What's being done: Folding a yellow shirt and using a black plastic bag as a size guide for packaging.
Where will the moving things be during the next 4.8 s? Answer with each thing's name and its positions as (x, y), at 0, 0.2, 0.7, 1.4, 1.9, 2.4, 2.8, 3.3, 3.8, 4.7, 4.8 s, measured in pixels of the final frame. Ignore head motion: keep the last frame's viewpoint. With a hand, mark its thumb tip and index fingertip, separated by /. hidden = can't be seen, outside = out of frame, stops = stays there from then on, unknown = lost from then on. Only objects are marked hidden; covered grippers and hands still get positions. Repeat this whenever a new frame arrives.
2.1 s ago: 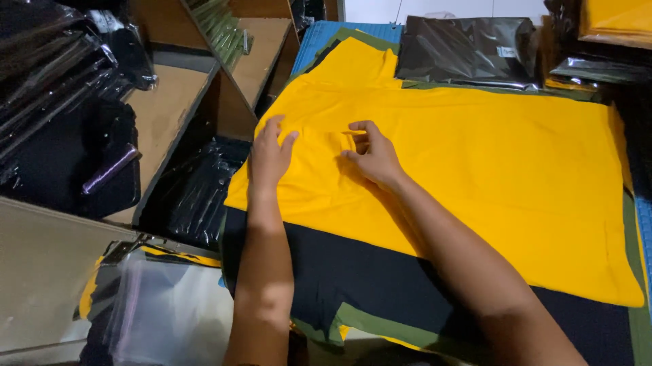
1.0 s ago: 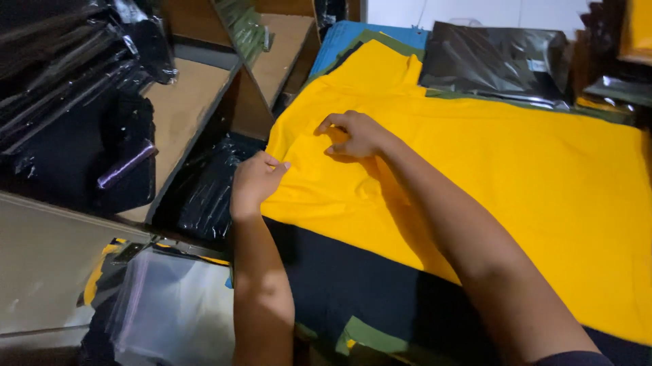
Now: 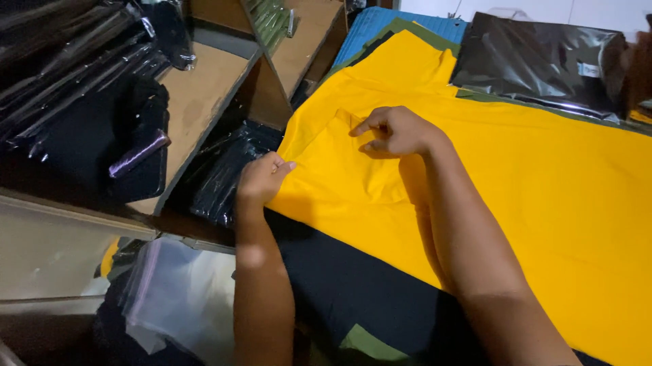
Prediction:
left hand: (293, 165)/(285, 170) (292, 166)/(285, 171) (292, 164)/(284, 166) (340, 215)/(321, 183) (280, 186)/(271, 171) (264, 179)/(258, 186) (258, 191)/(255, 190) (264, 187)/(260, 185) (266, 187)/(265, 180) (453, 216)/(428, 206) (453, 212)/(427, 204)
right hand: (365, 148)/(356, 133) (368, 144)/(360, 131) (364, 142)/(347, 127) (362, 139)/(350, 120) (369, 138)/(352, 118) (370, 133)/(352, 114) (371, 134)/(354, 115) (376, 128)/(359, 111) (393, 147)/(412, 134) (562, 258)/(573, 256) (573, 264)/(588, 261)

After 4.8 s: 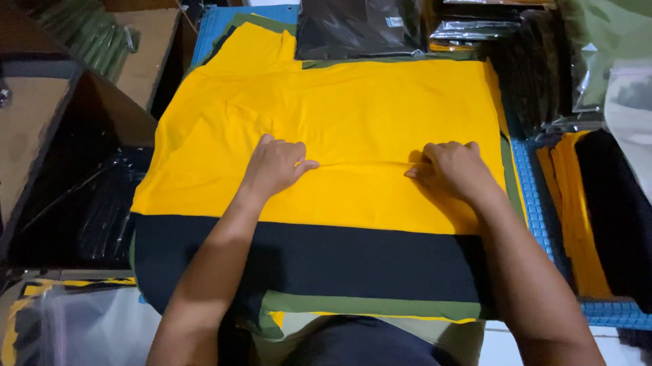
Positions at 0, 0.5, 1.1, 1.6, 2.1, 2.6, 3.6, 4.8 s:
left hand: (318, 163)/(299, 165) (330, 165)/(305, 167) (328, 161)/(309, 167) (327, 162)/(312, 166) (309, 144)/(302, 145) (354, 223)/(360, 187) (205, 122)/(195, 119) (172, 143)/(170, 166)
right hand: (419, 171)/(429, 165) (476, 166)/(483, 163) (479, 171)/(490, 146) (491, 181)/(495, 149) (509, 157)/(516, 151) (413, 209)/(418, 168) (251, 138)/(245, 127) (256, 147)/(248, 118)

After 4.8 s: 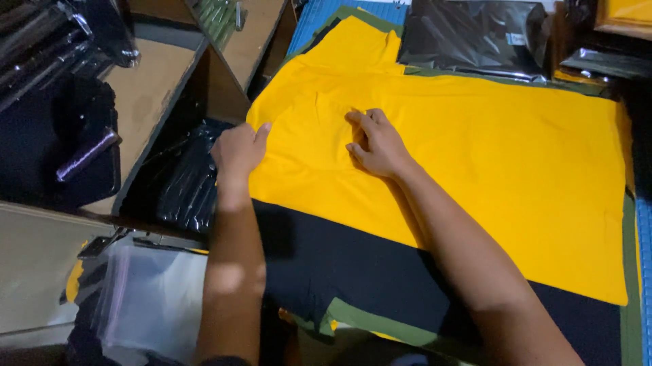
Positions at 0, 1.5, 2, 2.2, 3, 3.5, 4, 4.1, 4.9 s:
yellow T-shirt: (428, 156) (421, 153) (417, 154) (417, 154) (412, 159) (414, 155) (428, 164) (430, 160) (422, 159)
left hand: (268, 124)/(259, 145) (259, 134)/(247, 151) (249, 147)/(233, 166) (248, 150)/(231, 167) (328, 158)/(296, 132) (312, 169)/(261, 138) (269, 164)/(238, 142) (295, 180)/(280, 146) (343, 194)/(317, 164)
right hand: (349, 144)/(347, 113) (323, 104)/(311, 90) (318, 110)/(312, 87) (318, 115)/(315, 89) (359, 123)/(348, 87) (285, 138)/(285, 111) (292, 167)/(292, 131) (301, 193)/(297, 153) (529, 202)/(542, 188)

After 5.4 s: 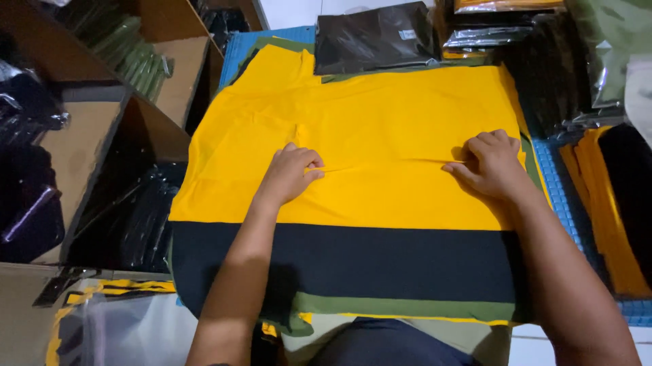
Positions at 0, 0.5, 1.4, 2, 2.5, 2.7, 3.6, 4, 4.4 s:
left hand: (322, 172)/(322, 165) (331, 165)/(327, 165) (385, 206)/(378, 175) (357, 214)/(342, 175) (283, 204)/(280, 173) (253, 196)/(246, 170) (319, 228)/(283, 203) (303, 222)/(275, 193) (313, 221)/(310, 192)
right hand: (447, 163)/(464, 156) (480, 162)/(493, 153) (397, 193)/(403, 160) (453, 206)/(472, 165) (470, 208)/(490, 165) (469, 208)/(489, 165) (390, 218)/(400, 176) (388, 221)/(399, 179) (322, 250)/(311, 204)

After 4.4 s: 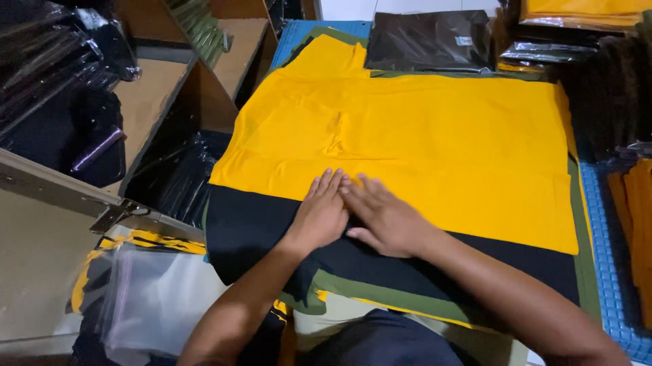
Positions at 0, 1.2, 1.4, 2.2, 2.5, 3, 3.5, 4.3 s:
left hand: (345, 206)/(345, 178) (277, 177)/(262, 152) (354, 201)/(347, 172) (326, 182)/(322, 149) (294, 167)/(293, 139) (218, 153)/(204, 150) (293, 175)/(263, 155) (271, 169)/(238, 154)
right hand: (350, 234)/(347, 187) (530, 213)/(550, 180) (526, 200)/(530, 172) (492, 210)/(497, 170) stops

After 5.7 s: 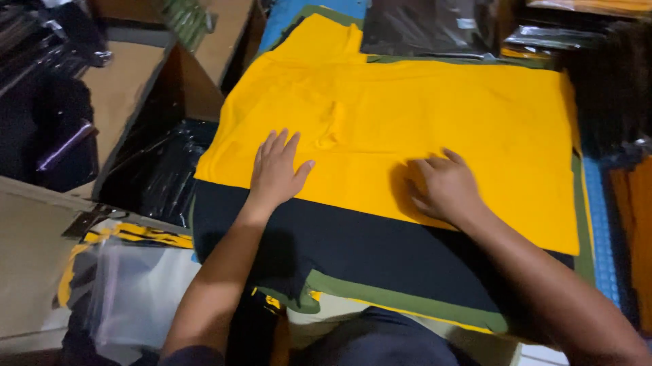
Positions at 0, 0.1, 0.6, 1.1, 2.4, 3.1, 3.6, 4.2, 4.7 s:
left hand: (315, 163)/(301, 135) (310, 161)/(290, 133) (307, 158)/(290, 131) (283, 154)/(276, 154) (219, 172)/(209, 166) (216, 167)/(209, 163) (274, 181)/(262, 159) (270, 179)/(222, 165) (270, 177)/(226, 157)
right hand: (414, 193)/(413, 162) (372, 161)/(376, 130) (291, 107)/(294, 80) (296, 101)/(301, 96) (327, 186)/(326, 181) (325, 192)/(329, 187) (274, 177)/(258, 156) (287, 183)/(302, 131) (307, 179)/(336, 114)

